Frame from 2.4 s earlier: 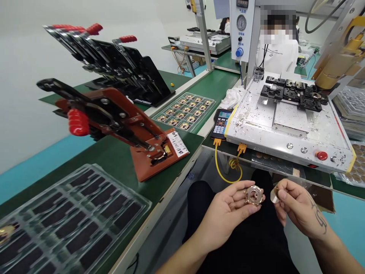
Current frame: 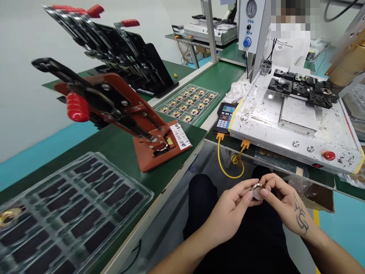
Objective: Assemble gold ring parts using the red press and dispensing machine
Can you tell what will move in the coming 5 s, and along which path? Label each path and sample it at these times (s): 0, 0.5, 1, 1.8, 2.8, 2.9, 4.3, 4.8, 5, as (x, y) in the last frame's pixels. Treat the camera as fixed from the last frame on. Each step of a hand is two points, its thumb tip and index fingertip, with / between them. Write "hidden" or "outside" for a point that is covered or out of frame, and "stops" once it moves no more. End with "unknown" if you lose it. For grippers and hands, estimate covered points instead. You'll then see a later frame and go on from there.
gold ring case: (258, 192) (256, 188) (234, 183) (213, 168) (167, 138) (171, 137) (158, 149) stops
gold ring case: (162, 148) (162, 148) (162, 148) hidden (149, 149) (149, 148) hidden hidden hidden
gold ring case: (9, 215) (9, 215) (9, 215) (9, 215) (9, 215) (9, 215) (9, 215) (13, 213) outside
round brown disc: (258, 193) (247, 188) (234, 183) (212, 168) (167, 138) (171, 137) hidden hidden hidden
left hand: (257, 191)/(262, 181) (256, 195)/(259, 182) (238, 190)/(236, 182) (89, 146)/(110, 149) (162, 151)/(160, 151) (162, 150)/(161, 149) unknown
right hand: (262, 189)/(266, 197) (259, 190)/(262, 187) (237, 186)/(239, 187) (214, 174)/(205, 165) (169, 144)/(168, 138) (169, 142)/(168, 138) unknown

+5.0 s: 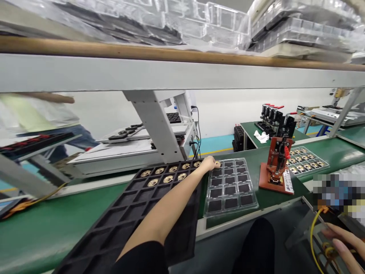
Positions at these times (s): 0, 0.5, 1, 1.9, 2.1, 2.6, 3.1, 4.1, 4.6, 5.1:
gold ring case: (217, 164) (332, 219) outside hidden outside outside outside stops
left hand: (222, 162)/(220, 160) (323, 214)/(340, 226) outside unknown

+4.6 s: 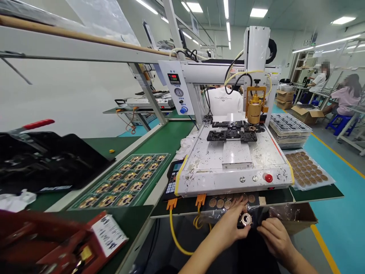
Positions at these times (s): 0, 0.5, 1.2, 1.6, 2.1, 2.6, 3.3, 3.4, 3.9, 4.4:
gold ring case: (246, 220) (251, 209) (227, 236) (223, 242) (224, 243) (226, 244) (228, 245) (229, 245) (221, 235) (192, 257)
round brown disc: hidden (272, 211) (250, 224) (246, 233) (245, 235) (240, 239) (229, 247) (231, 247) (214, 251) (194, 257)
left hand: (247, 227)/(250, 216) (252, 217)/(253, 207) (225, 233)/(232, 222) (218, 240)/(227, 226) (219, 242)/(228, 228) (221, 244)/(229, 228) (224, 247)/(231, 229) (227, 249)/(232, 229) (220, 247)/(217, 223) (193, 261)/(198, 261)
right hand: (264, 229)/(256, 227) (276, 208)/(272, 203) (249, 219)/(254, 225) (245, 226)/(253, 235) (245, 227)/(252, 239) (240, 230)/(247, 240) (231, 239)/(239, 248) (232, 239)/(239, 249) (224, 237)/(225, 242) (202, 266)/(184, 255)

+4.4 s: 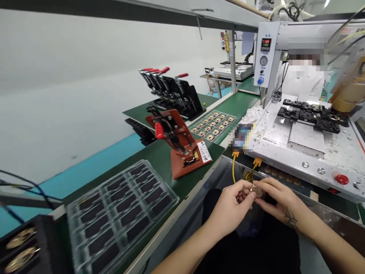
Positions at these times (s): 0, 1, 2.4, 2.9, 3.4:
gold ring case: (256, 191) (212, 156) (187, 164) stops
round brown disc: (257, 192) (212, 156) hidden hidden hidden
red-handled press lever: (159, 131) (159, 131) hidden hidden (174, 131)
left hand: (257, 194)/(259, 196) (150, 131)/(151, 134) outside outside (116, 254)/(109, 256)
right hand: (260, 201)/(252, 186) (211, 161)/(208, 154) unknown

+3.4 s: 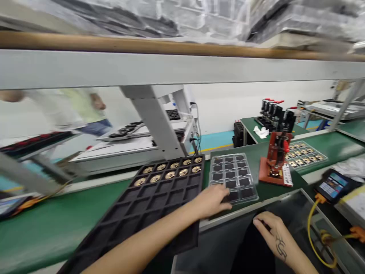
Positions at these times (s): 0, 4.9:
left hand: (228, 199)/(225, 197) (248, 182)/(253, 181)

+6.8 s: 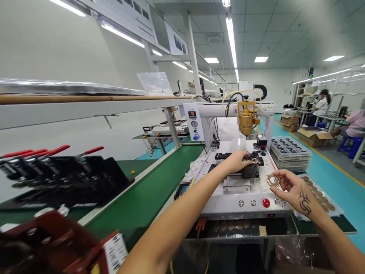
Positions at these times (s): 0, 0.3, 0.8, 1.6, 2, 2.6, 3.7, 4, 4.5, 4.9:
gold ring case: (255, 161) (257, 160) (252, 149) (215, 180) (214, 224) (213, 261) (241, 259) (243, 249) (240, 250) (240, 239)
gold ring case: (273, 180) (301, 180) (262, 158) (251, 160) (245, 161) stops
left hand: (251, 165)/(251, 161) (257, 165)/(253, 161) (253, 153)/(250, 152) (215, 185)/(218, 174) (216, 230)/(219, 213) (214, 273)/(215, 252) (243, 270)/(245, 253) (245, 263)/(247, 245) (242, 264)/(245, 250) (240, 248)/(242, 236)
right hand: (272, 188)/(272, 178) (296, 186)/(296, 177) (256, 162)/(260, 158) (252, 161)/(255, 161) (278, 177)/(278, 177) (281, 201)/(283, 197) (260, 243)/(256, 243) (250, 236)/(245, 232) (257, 258)/(249, 260) (259, 242)/(255, 243)

